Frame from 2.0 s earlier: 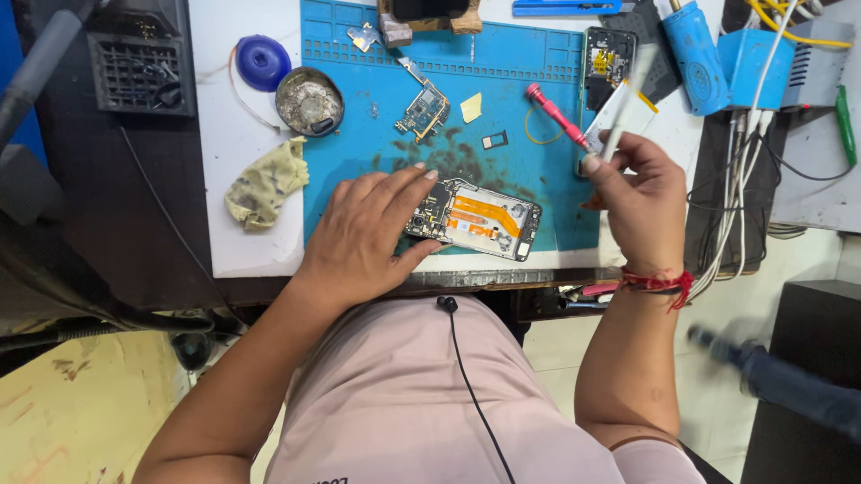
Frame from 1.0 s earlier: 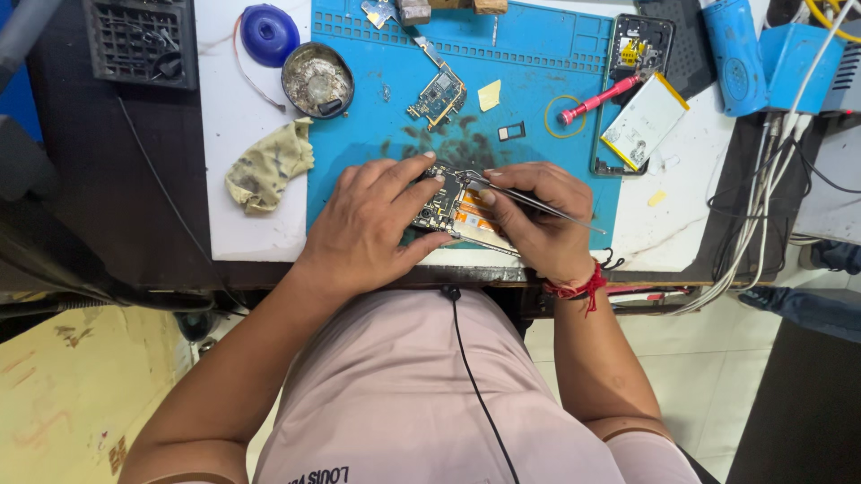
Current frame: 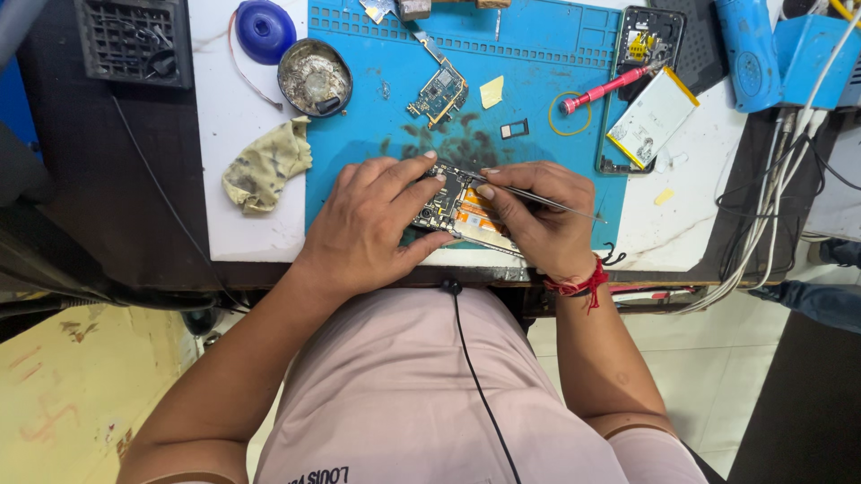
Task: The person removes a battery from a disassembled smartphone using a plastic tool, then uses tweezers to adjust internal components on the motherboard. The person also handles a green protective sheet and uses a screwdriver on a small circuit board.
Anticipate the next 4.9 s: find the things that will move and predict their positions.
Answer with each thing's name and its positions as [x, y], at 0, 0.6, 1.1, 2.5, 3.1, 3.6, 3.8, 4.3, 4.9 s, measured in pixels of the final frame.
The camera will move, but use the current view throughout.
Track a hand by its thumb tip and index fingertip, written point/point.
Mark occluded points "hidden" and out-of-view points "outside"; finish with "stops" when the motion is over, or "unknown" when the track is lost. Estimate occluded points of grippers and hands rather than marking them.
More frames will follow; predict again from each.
metal tweezers: [527, 195] [539, 189] [547, 195] [533, 219] [532, 224] [530, 227] stops
right hand: [486, 189]/[491, 175] [493, 185]/[497, 172] [493, 197]/[497, 185] [483, 202]/[493, 192] [484, 205]/[493, 194] [481, 206]/[490, 196] stops

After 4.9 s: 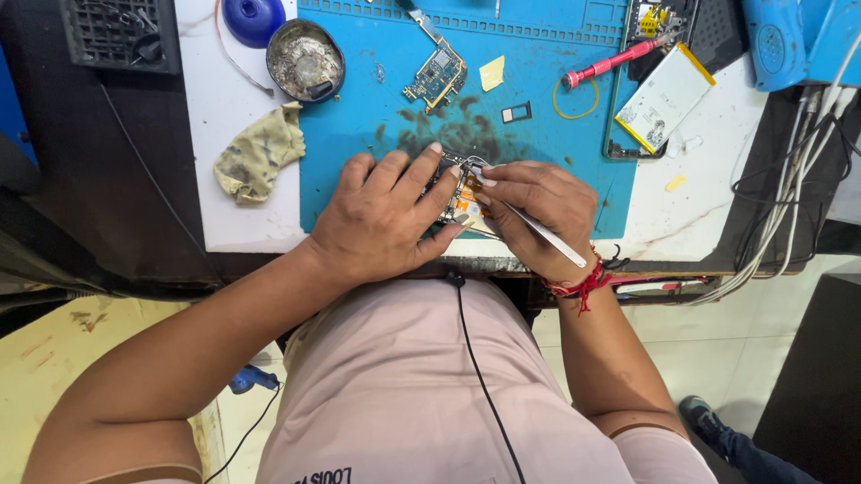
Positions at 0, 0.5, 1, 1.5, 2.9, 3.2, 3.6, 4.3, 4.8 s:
metal tweezers: [531, 222] [530, 222] [529, 224] [528, 224] [606, 194] [616, 209] [619, 224] [593, 261] [588, 261]
right hand: [480, 196]/[490, 186] [482, 192]/[491, 186] [480, 195]/[488, 187] [484, 194]/[489, 187] [564, 167]/[575, 148] [576, 184]/[590, 166] [572, 202]/[572, 195] [557, 215]/[567, 214] [556, 213]/[565, 210]

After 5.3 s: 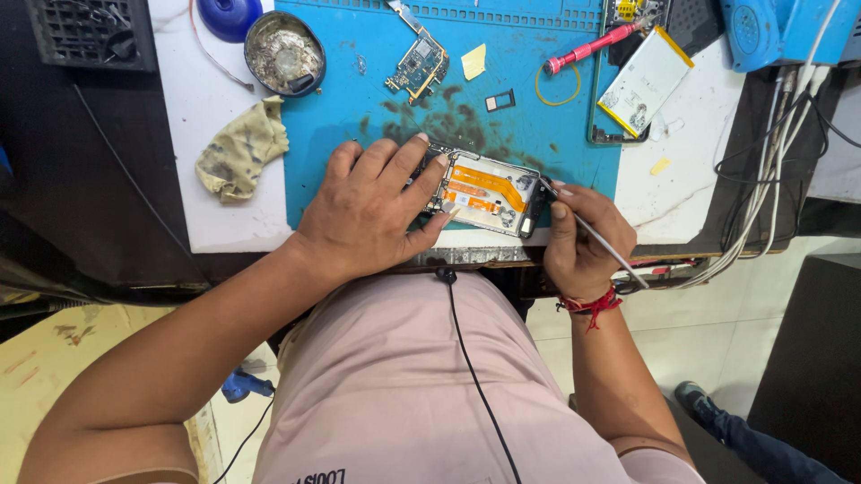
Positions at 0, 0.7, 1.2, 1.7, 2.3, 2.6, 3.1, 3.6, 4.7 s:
metal tweezers: [593, 234] [541, 182] [553, 181] [557, 187] [554, 188] [573, 182] [603, 190] [627, 195] [502, 217]
left hand: [442, 215]/[438, 158] [444, 213]/[451, 139] [442, 218]/[454, 141] stops
right hand: [558, 196]/[566, 193] [494, 162]/[501, 146] [508, 155]/[511, 138] [515, 168]/[521, 165] [511, 174]/[517, 171] [524, 176]/[526, 167] [552, 183]/[555, 177] [572, 188]/[578, 185] [522, 227]/[534, 176]

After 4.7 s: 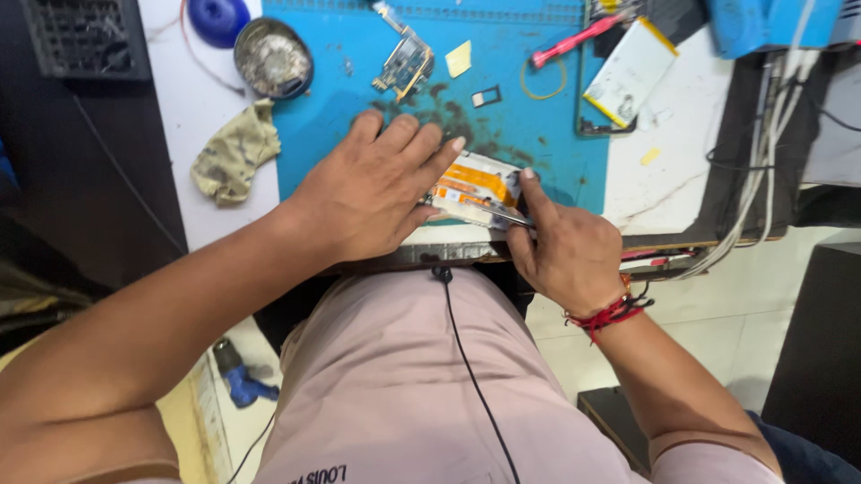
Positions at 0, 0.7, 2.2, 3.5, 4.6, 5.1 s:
metal tweezers: [498, 212] [544, 173] [562, 138] stops
white battery with yellow edges: [630, 71] [630, 71] [637, 67] [480, 192] stops
left hand: [427, 215]/[450, 135] [424, 226]/[414, 161] [430, 217]/[417, 124] [431, 220]/[419, 124] [424, 219]/[413, 132] [412, 218]/[399, 131]
right hand: [518, 223]/[528, 172] [524, 188]/[550, 165] [589, 72]/[718, 20] [504, 167]/[499, 132] [634, 142]/[646, 124] unknown

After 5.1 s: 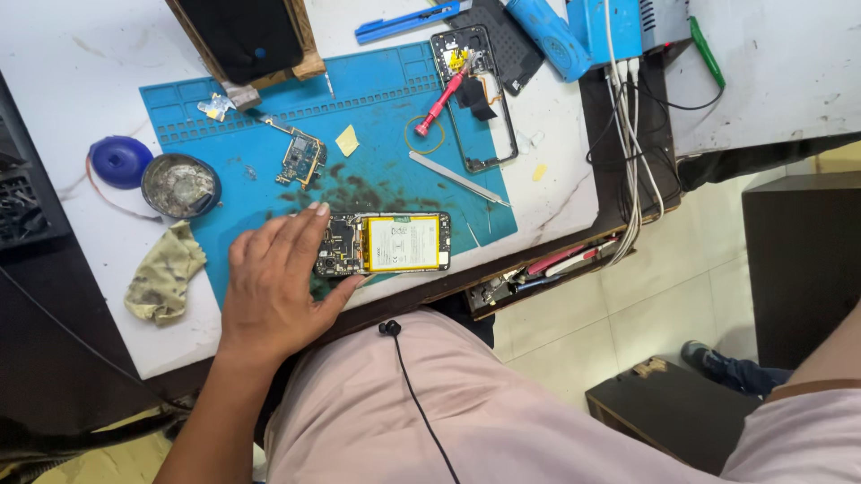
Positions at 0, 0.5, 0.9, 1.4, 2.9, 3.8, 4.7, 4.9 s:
left hand: [358, 279]/[323, 207] [365, 280]/[330, 206] [371, 277]/[338, 202] [373, 277]/[343, 204] [373, 276]/[341, 203] [369, 277]/[340, 204] [370, 281]/[351, 236] [370, 281]/[350, 236]

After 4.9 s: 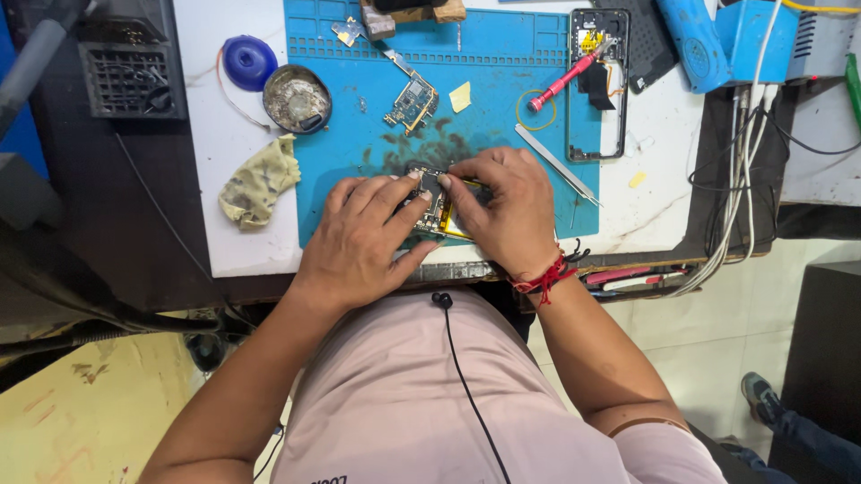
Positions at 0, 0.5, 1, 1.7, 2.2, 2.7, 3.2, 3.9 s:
black phone housing frame: [597, 85] [597, 85] [602, 82] [641, 74] [465, 211] stops
left hand: [429, 245]/[422, 195] [428, 245]/[421, 192] [428, 242]/[419, 182] [431, 241]/[409, 167] [432, 251]/[404, 164] [432, 246]/[412, 170] [431, 244]/[413, 175] [413, 238]/[417, 165]
right hand: [445, 182]/[454, 173] [500, 157]/[514, 142] [569, 137]/[649, 109] [639, 151]/[633, 145] [483, 258]/[485, 239] [486, 254]/[528, 189] [496, 259]/[533, 188] [507, 256]/[529, 189]

